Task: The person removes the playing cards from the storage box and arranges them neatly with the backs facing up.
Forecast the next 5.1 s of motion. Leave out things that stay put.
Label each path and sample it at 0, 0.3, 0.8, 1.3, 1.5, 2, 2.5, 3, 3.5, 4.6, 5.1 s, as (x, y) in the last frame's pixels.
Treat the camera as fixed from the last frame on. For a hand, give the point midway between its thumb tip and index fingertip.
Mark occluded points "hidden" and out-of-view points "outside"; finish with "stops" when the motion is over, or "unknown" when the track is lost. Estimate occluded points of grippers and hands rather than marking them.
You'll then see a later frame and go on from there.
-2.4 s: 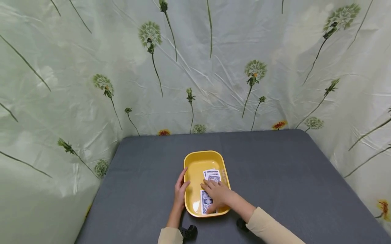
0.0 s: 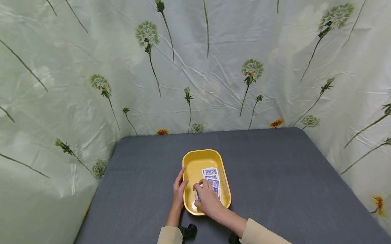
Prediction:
blue-backed playing card: (203, 195) (205, 180) (230, 157) (231, 170) stops
blue-backed playing card: (204, 194) (204, 194) (204, 194) (204, 194) (204, 194) (204, 194) (204, 194) (203, 192) (202, 193) (203, 184) (215, 161)
right hand: (193, 196) (198, 179) (225, 155) (225, 167) (224, 167) (227, 163) (203, 171) (196, 190) (197, 194) (199, 186) (212, 162)

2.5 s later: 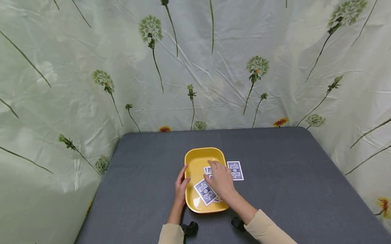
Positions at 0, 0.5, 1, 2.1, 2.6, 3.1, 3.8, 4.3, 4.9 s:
blue-backed playing card: (206, 192) (206, 191) (205, 191) (206, 182) (218, 160) (245, 154) (251, 169) stops
right hand: (205, 170) (199, 189) (200, 192) (201, 184) (215, 161) (241, 153) (248, 169) (247, 170) (219, 166)

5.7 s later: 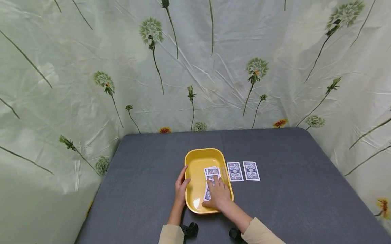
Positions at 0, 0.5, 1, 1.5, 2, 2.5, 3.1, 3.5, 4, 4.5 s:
blue-backed playing card: (213, 191) (213, 193) (213, 194) (212, 191) (222, 164) (252, 157) (268, 169) stops
right hand: (204, 194) (204, 197) (202, 198) (202, 196) (213, 168) (244, 159) (263, 169) (264, 173) (239, 160) (207, 180)

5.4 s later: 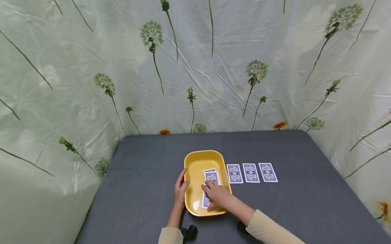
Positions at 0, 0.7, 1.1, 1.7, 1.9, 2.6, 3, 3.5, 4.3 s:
blue-backed playing card: (210, 197) (210, 196) (210, 190) (249, 166) (271, 165) (285, 172) stops
right hand: (202, 200) (202, 203) (202, 193) (242, 169) (265, 168) (283, 175) (284, 176) (264, 165) (208, 185)

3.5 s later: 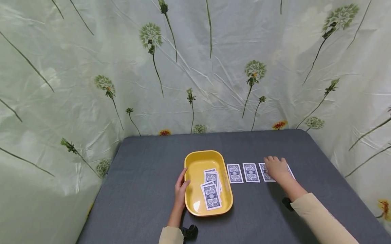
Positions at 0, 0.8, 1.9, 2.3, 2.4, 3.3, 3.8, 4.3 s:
right hand: (264, 164) (208, 185) (204, 201) (205, 203) (204, 201) (204, 197) (207, 201) (207, 202)

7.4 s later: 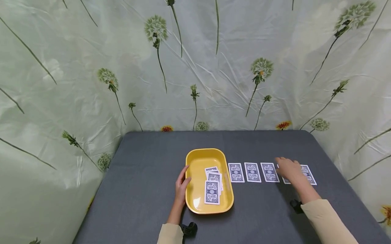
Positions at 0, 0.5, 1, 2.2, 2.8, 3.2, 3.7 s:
blue-backed playing card: (212, 192) (212, 192) (212, 193) (214, 194) (211, 190) (240, 177) (243, 201)

